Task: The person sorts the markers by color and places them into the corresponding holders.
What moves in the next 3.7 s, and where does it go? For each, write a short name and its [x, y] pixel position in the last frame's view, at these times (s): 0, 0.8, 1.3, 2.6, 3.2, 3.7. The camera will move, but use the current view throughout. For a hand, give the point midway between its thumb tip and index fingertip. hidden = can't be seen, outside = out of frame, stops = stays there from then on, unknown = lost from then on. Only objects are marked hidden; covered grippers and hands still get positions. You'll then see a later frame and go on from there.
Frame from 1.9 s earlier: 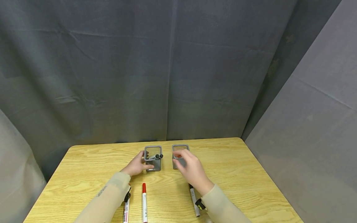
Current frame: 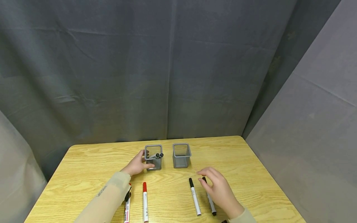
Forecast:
right hand: [202, 175] [200, 198] [203, 205] [201, 212] [200, 213] [199, 210]

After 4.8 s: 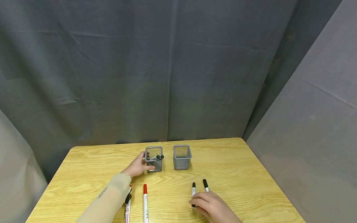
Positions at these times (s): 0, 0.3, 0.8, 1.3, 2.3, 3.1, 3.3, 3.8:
white marker with black cap: [194, 195] [194, 194] [194, 194] [194, 194] [198, 188] [198, 182] [197, 179] [195, 174]
right hand: [197, 205] [197, 204] [197, 201] [198, 199] [204, 187] [204, 179] [204, 177] [203, 170]

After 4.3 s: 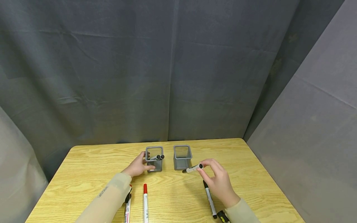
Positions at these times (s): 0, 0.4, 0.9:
white marker with black cap: [192, 169] [189, 165] [184, 159]
right hand: [203, 165] [200, 161] [195, 156]

